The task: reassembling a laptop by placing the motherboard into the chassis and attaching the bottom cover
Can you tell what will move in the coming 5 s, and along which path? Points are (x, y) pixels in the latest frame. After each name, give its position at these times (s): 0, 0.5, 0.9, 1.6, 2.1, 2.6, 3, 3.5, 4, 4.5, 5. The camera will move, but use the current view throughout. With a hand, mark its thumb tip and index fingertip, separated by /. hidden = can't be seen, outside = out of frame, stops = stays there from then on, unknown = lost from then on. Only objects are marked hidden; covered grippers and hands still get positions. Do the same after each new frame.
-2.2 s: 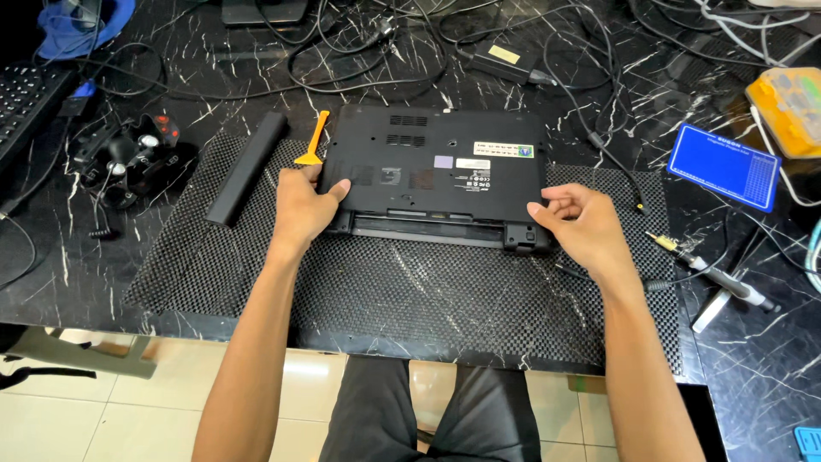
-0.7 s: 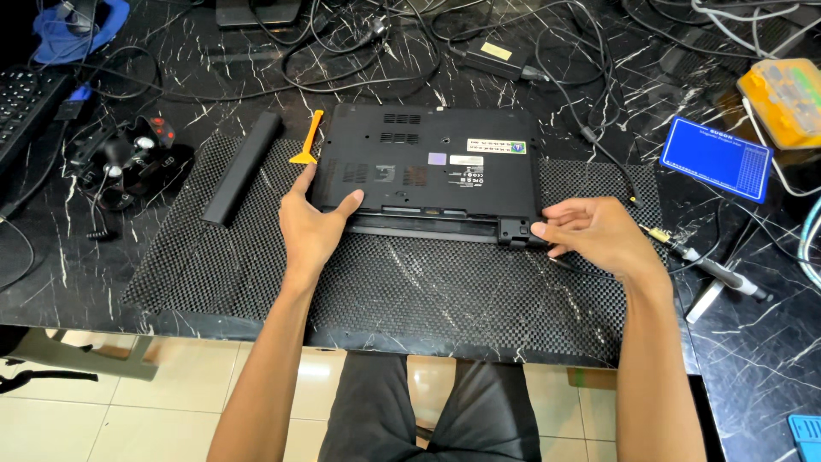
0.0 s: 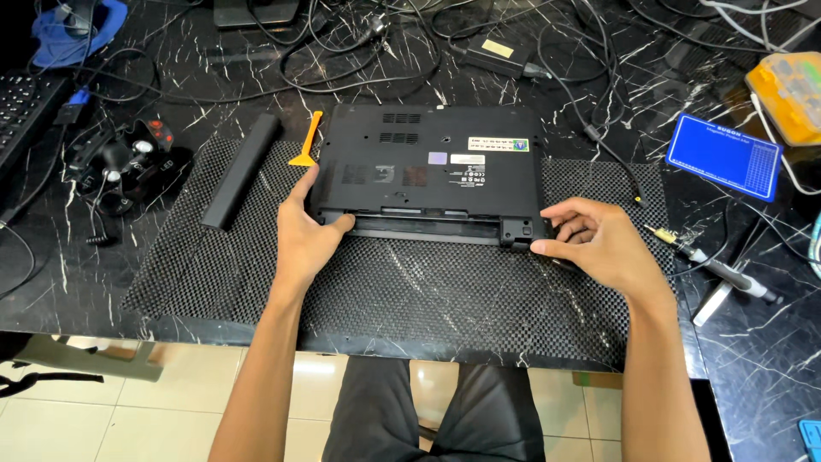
black laptop bottom cover: (428, 163) (424, 149) (427, 155) (426, 144) (422, 138) (424, 132) (422, 144) (421, 156) (423, 158) (425, 158) (423, 144)
left hand: (355, 212)/(314, 165) (344, 209)/(310, 160) (352, 207)/(313, 152) (360, 192)/(318, 133) (357, 188)/(314, 124) unknown
right hand: (535, 257)/(541, 217) (535, 249)/(544, 207) (541, 251)/(549, 211) (542, 259)/(555, 213) (545, 264)/(548, 222) (543, 262)/(545, 225) (544, 261)/(547, 221) (538, 263)/(540, 229) (537, 261)/(537, 227) (539, 259)/(538, 222) (531, 127)/(544, 120)

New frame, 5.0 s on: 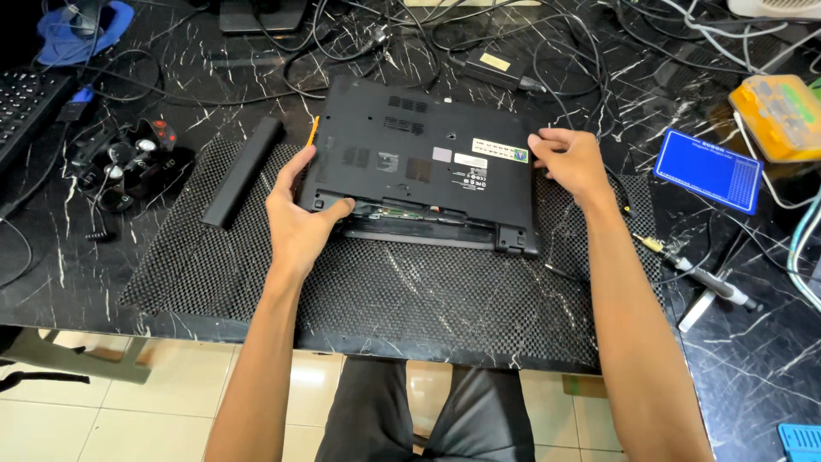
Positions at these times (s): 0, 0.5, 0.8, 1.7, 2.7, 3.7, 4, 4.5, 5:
black laptop bottom cover: (425, 150) (426, 138) (426, 138) (424, 145) (432, 131) (428, 135) (427, 149) stops
left hand: (354, 202)/(314, 149) (353, 186)/(314, 122) (352, 189)/(316, 123) (342, 165)/(300, 120) (342, 145)/(309, 84) (336, 166)/(303, 113) (335, 178)/(303, 132) (334, 182)/(304, 137) (336, 191)/(304, 148)
right hand: (529, 138)/(541, 131) (530, 142)/(546, 125) (533, 142)/(545, 129) (529, 139)/(544, 121) (538, 136)/(539, 121) (543, 122)/(552, 100) (534, 131)/(538, 113) (539, 141)/(547, 119) (527, 191)/(545, 163)

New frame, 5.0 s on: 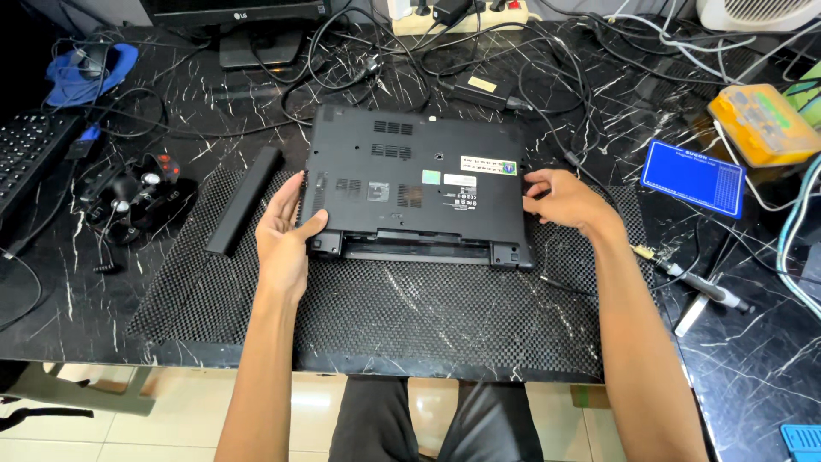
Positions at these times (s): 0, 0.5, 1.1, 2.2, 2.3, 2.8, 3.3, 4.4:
black laptop bottom cover: (416, 175) (417, 176) (418, 178) (417, 191) stops
left hand: (330, 215)/(299, 175) (331, 214)/(300, 177) (330, 211)/(302, 175) (336, 218)/(313, 182) (336, 216)/(316, 182) (359, 261)/(310, 189) (355, 257)/(310, 190) (333, 189)/(314, 191)
right hand: (515, 206)/(531, 178) (517, 208)/(530, 189) (519, 205)/(533, 191) (515, 155)/(520, 142) (505, 157)/(518, 143) (492, 160)/(511, 139) (495, 160)/(514, 140) (485, 163)/(518, 152)

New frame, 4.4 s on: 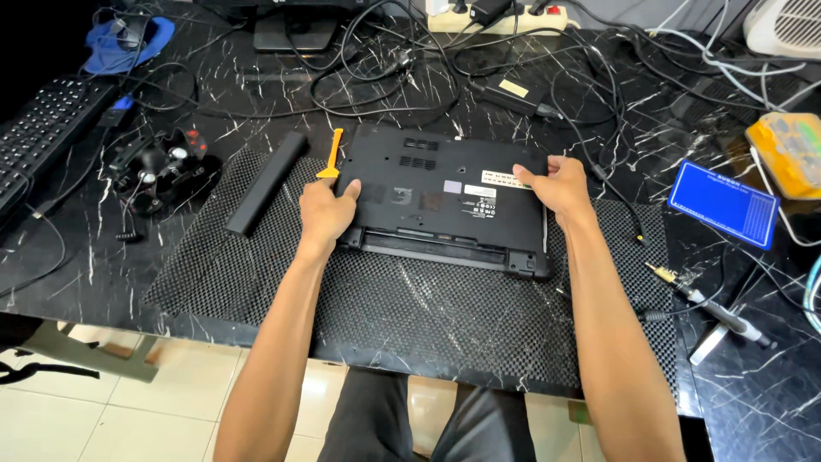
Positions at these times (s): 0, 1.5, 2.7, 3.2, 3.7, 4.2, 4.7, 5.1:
black laptop bottom cover: (443, 189) (441, 211) (392, 226) (410, 235) (421, 233) (434, 237) (446, 229) (440, 235)
black laptop: (443, 198) (441, 205) (395, 218) (412, 228) (423, 224) (434, 227) (445, 218) (440, 222)
left hand: (359, 184)/(339, 184) (313, 153)/(275, 112) (301, 177)/(290, 161) (331, 174)/(324, 169) (323, 182)/(319, 169) (438, 200)/(407, 173) (473, 186)/(476, 177) (566, 192)/(572, 173)
right hand: (512, 172)/(546, 164) (565, 171)/(607, 126) (382, 200)/(397, 166) (355, 197)/(381, 174) (488, 213)/(518, 173) (496, 204)/(537, 173) (594, 209)/(621, 179) (594, 211)/(630, 182)

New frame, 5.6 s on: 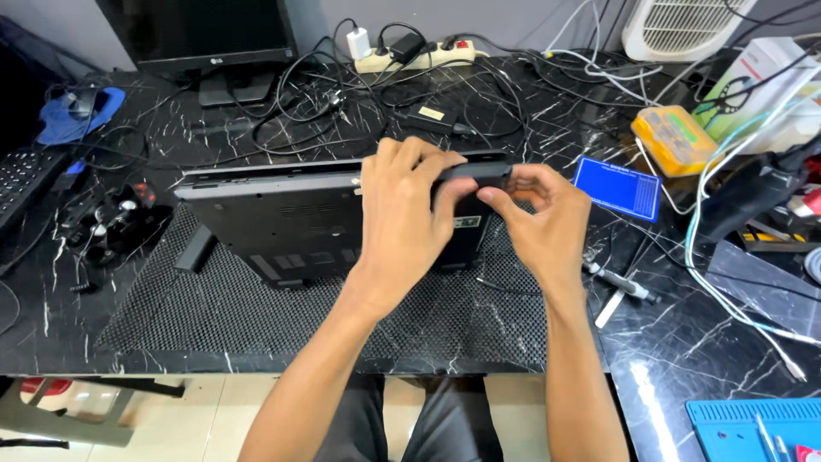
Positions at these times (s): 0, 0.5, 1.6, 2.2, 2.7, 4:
black laptop bottom cover: (344, 231) (344, 230) (340, 220) (353, 221) (345, 223) (322, 223)
black laptop: (344, 221) (344, 220) (339, 212) (351, 214) (343, 214) (319, 215)
left hand: (473, 187)/(462, 166) (470, 174)/(458, 167) (461, 157)/(450, 147) (390, 183)/(368, 156) (328, 173)/(326, 161) (140, 161)/(196, 181)
right hand: (477, 191)/(502, 171) (467, 209)/(492, 189) (463, 267)/(480, 253) (431, 177)/(445, 150) (354, 178)/(362, 157) (198, 190)/(219, 168)

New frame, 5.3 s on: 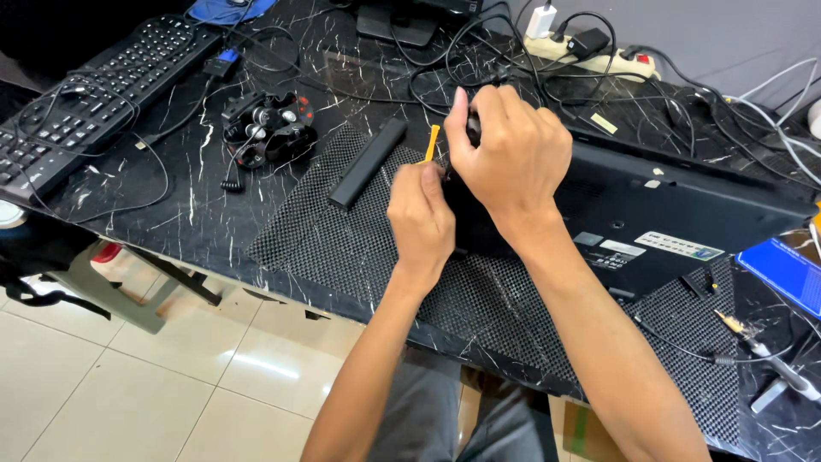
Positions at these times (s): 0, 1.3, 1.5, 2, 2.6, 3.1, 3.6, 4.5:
black laptop bottom cover: (597, 221) (602, 229) (600, 228) (592, 222) (588, 221) (582, 218) (589, 219) (578, 200)
black laptop: (597, 213) (602, 221) (600, 220) (593, 214) (589, 213) (582, 210) (589, 211) (578, 198)
left hand: (421, 172)/(442, 182) (464, 209)/(448, 178) (455, 211)/(443, 184) (455, 226)/(443, 201) (461, 227)/(441, 202) (449, 241)/(434, 219) (454, 242)/(436, 193) (458, 238)/(463, 199)
right hand: (463, 97)/(479, 123) (472, 95)/(493, 133) (469, 97)/(485, 128) (475, 95)/(489, 136) (542, 170)/(620, 161) (542, 172)/(609, 156) (562, 189)/(604, 146) (650, 236)/(677, 211)

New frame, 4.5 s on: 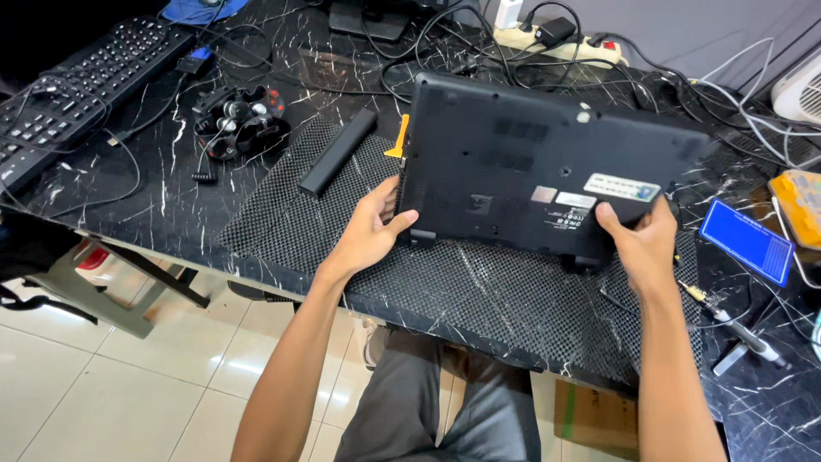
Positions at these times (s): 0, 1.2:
black laptop bottom cover: (532, 173) (503, 209)
black laptop: (532, 171) (506, 228)
left hand: (418, 214)/(422, 176) (377, 188)/(383, 190)
right hand: (604, 206)/(631, 181) (609, 225)/(598, 237)

